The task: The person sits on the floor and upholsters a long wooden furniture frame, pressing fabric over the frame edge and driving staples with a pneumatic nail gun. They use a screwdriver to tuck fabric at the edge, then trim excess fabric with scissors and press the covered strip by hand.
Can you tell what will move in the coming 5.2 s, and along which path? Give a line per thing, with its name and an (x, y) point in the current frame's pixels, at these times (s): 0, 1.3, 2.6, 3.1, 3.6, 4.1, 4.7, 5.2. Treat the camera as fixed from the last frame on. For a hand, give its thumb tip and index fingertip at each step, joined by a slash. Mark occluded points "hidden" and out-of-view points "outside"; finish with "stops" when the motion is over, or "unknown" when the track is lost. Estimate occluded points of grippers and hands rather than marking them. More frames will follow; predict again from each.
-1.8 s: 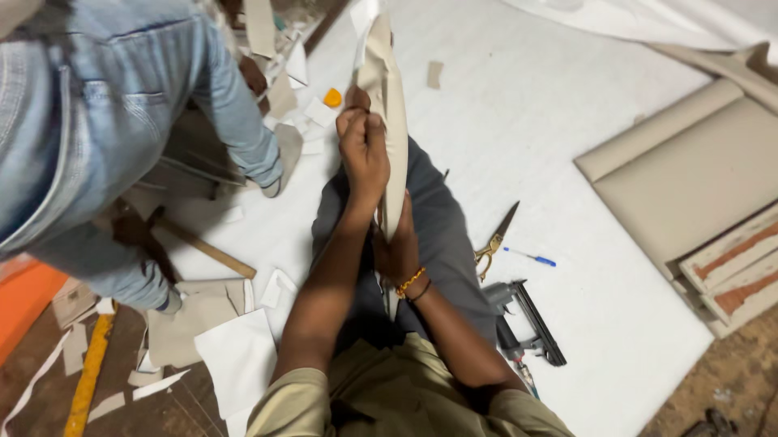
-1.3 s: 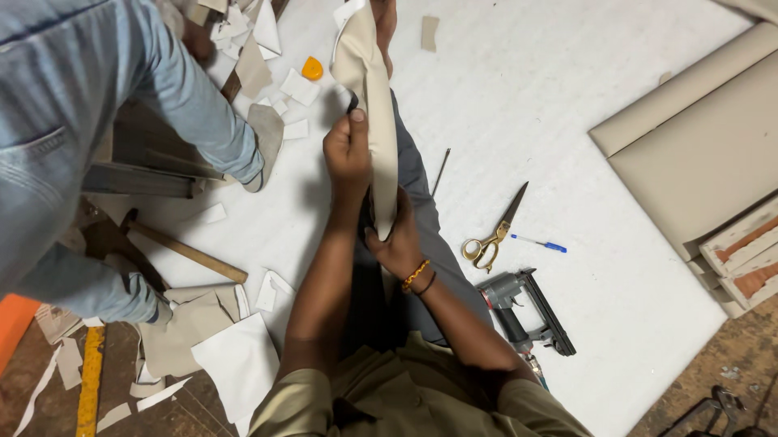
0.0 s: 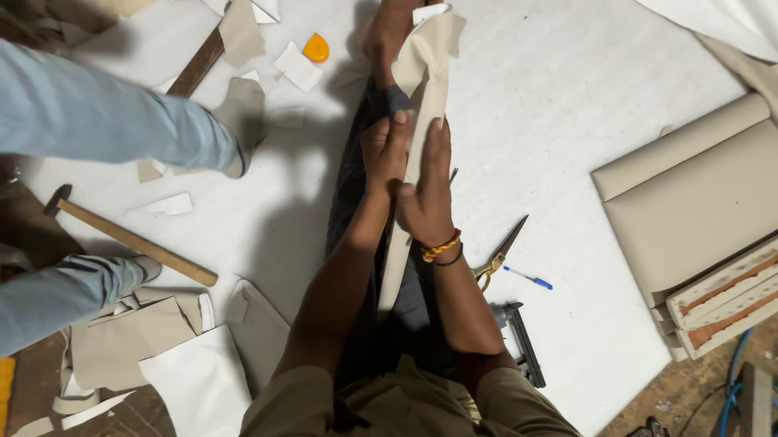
beige fabric-covered wooden frame: (413, 155) (426, 158) (503, 211) (491, 210) (479, 220) (468, 216) (447, 204) (438, 178)
grey and red pneumatic staple gun: (517, 340) (517, 340) (505, 337) (630, 290) (568, 222) (641, 310) (522, 364) (527, 371)
left hand: (400, 110)/(405, 142) (422, 108)/(423, 145) (544, 173)/(505, 195) (561, 170)/(526, 197) (563, 176)/(541, 185) (503, 135)/(478, 165) (452, 176)/(432, 193) (432, 171)/(422, 190)
right hand: (401, 182)/(438, 122) (402, 167)/(462, 122) (474, 339)/(489, 334) (626, 343)/(654, 307) (591, 281)/(615, 251) (621, 341)/(662, 304) (497, 362)/(510, 354) (473, 183)/(441, 161)

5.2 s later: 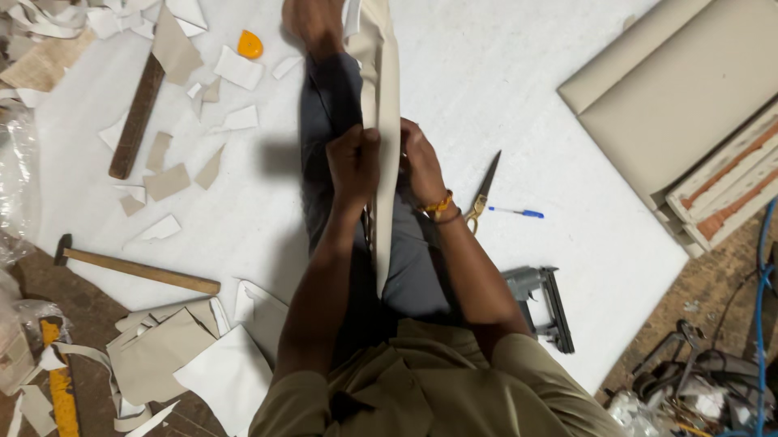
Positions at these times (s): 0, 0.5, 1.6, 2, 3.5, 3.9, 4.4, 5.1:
beige fabric-covered wooden frame: (387, 134) (391, 130) (382, 137) (383, 135) (424, 144) (426, 150) (428, 165) (431, 159)
grey and red pneumatic staple gun: (541, 303) (541, 303) (541, 303) (541, 303) (541, 303) (541, 303) (532, 298) (573, 188)
left hand: (374, 127)/(373, 149) (368, 112)/(372, 141) (359, 114)/(365, 143) (360, 114)/(368, 142) (422, 126)/(405, 155) (428, 117)/(413, 146) (435, 109)/(417, 140) (450, 99)/(443, 125)
right hand: (421, 129)/(390, 118) (423, 93)/(382, 91) (370, 196)/(402, 132) (366, 186)/(413, 113) (460, 85)/(415, 66) (470, 97)/(449, 82) (500, 311)/(530, 306) (570, 237)/(579, 198)

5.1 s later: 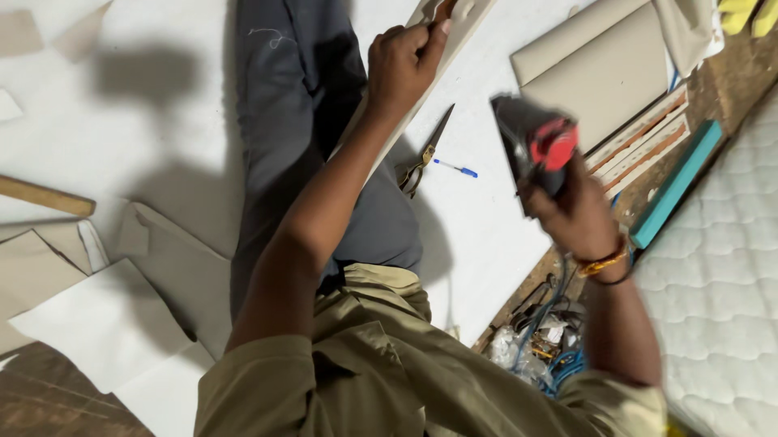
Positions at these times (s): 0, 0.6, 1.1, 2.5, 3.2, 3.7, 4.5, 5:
beige fabric-covered wooden frame: (407, 91) (394, 97) (396, 84) (353, 72) (348, 61) (363, 66) (369, 59) (366, 57)
grey and red pneumatic staple gun: (535, 148) (461, 42) (541, 146) (453, 245) stops
left hand: (446, 25)/(427, 55) (448, 35)/(433, 42) (417, 15)/(401, 48) (336, 21)/(332, 50) (335, 40)/(334, 61) (347, 32)/(344, 66) (354, 27)/(366, 32) (347, 22)/(364, 47)
right hand: (527, 192)/(539, 158) (483, 100)/(513, 68) (529, 181)/(563, 123) (319, 135)/(368, 62) (386, 31)/(344, 10) (396, 22)/(358, 12) (349, 82)/(394, 20) (346, 86)/(389, 37)

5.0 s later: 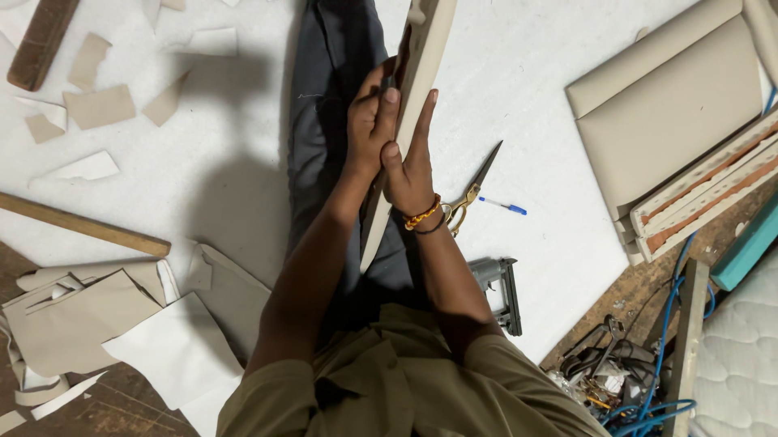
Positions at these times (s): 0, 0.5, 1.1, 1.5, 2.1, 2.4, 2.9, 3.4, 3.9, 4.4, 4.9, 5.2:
beige fabric-covered wooden frame: (410, 115) (444, 139) (457, 131) (450, 128) (427, 142) (424, 136) (403, 144) (383, 112) (370, 84) (389, 92) (393, 88) (399, 95)
grey and red pneumatic staple gun: (497, 290) (497, 290) (493, 281) (538, 228) (456, 187) (560, 217) (496, 300) stops
left hand: (392, 87)/(408, 103) (448, 135)/(434, 138) (468, 130)/(451, 129) (471, 117)/(462, 118) (460, 114)/(457, 86) (435, 96)/(431, 104) (412, 146)/(402, 145) (381, 38)/(386, 53) (352, 26)/(364, 27) (379, 47)/(393, 40) (381, 54)/(396, 48) (397, 61)/(401, 63)
right hand: (389, 147)/(433, 94) (494, 223)/(499, 211) (477, 296)/(492, 283) (544, 275)/(559, 238) (504, 224)/(512, 190) (550, 257)/(585, 206) (474, 300)/(493, 289) (444, 238)/(448, 219) (349, 135)/(396, 53) (365, 143)/(419, 66) (375, 143)/(419, 63) (372, 151)/(428, 75)

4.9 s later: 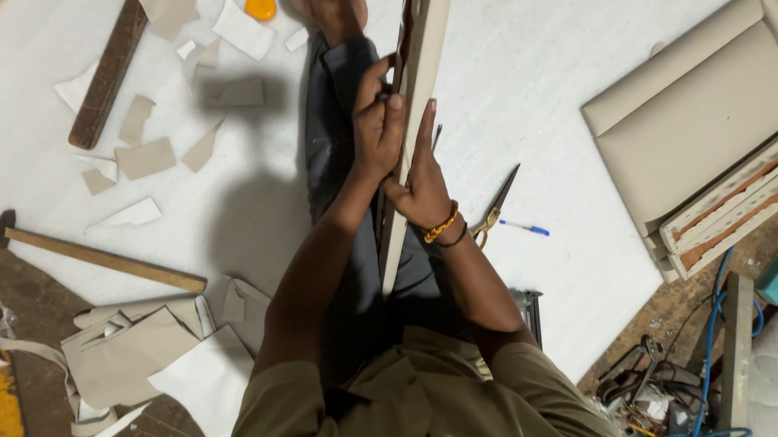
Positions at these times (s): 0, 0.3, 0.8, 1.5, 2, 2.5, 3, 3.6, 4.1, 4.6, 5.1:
beige fabric-covered wooden frame: (410, 127) (416, 134) (461, 156) (487, 149) (483, 150) (470, 151) (405, 156) (384, 151) (387, 135) (395, 127) (451, 149)
grey and red pneumatic staple gun: (530, 316) (530, 316) (516, 314) (579, 277) (529, 209) (514, 198) (552, 288) (535, 311) stops
left hand: (397, 99)/(411, 90) (412, 104)/(416, 104) (495, 136)/(476, 133) (509, 131)/(490, 131) (517, 124)/(501, 127) (495, 111)/(488, 102) (408, 137)/(399, 137) (367, 143)/(368, 144) (371, 134)/(368, 138) (384, 130)/(377, 129) (456, 154)/(446, 126)
right hand: (394, 179)/(434, 104) (392, 187)/(443, 116) (488, 313)/(511, 309) (564, 304)/(586, 269) (561, 248)/(576, 198) (547, 225)/(562, 183) (536, 298)/(560, 287) (455, 261)/(477, 227) (374, 195)/(409, 121) (376, 191)/(402, 135) (505, 268)/(527, 268)

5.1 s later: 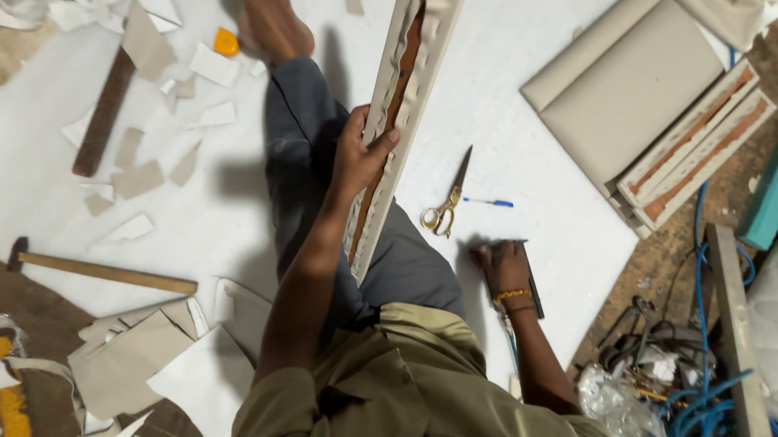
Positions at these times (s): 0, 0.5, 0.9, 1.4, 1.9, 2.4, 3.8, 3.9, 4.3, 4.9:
beige fabric-covered wooden frame: (393, 127) (404, 123) (436, 137) (449, 144) (395, 129) (314, 139) (284, 140) (287, 144) (299, 136) (285, 163)
grey and red pneumatic staple gun: (508, 269) (503, 255) (467, 250) (444, 248) (491, 260) (509, 277) (499, 275) stops
left hand: (397, 130)/(386, 109) (405, 135)/(392, 114) (426, 158)/(411, 134) (428, 175)/(414, 149) (387, 151)/(379, 122) (345, 174)/(301, 137) (265, 193)/(303, 161) (263, 191)/(300, 158) (271, 187)/(303, 152) (257, 185)/(292, 155)
right hand: (477, 242)/(497, 238) (483, 267)/(506, 263) (473, 294)/(483, 251) (445, 297)/(455, 253) (499, 288)/(514, 269) (482, 273)/(503, 271) (270, 153)/(272, 108) (288, 185)/(290, 146) (298, 198)/(306, 156) (277, 189)/(287, 145)

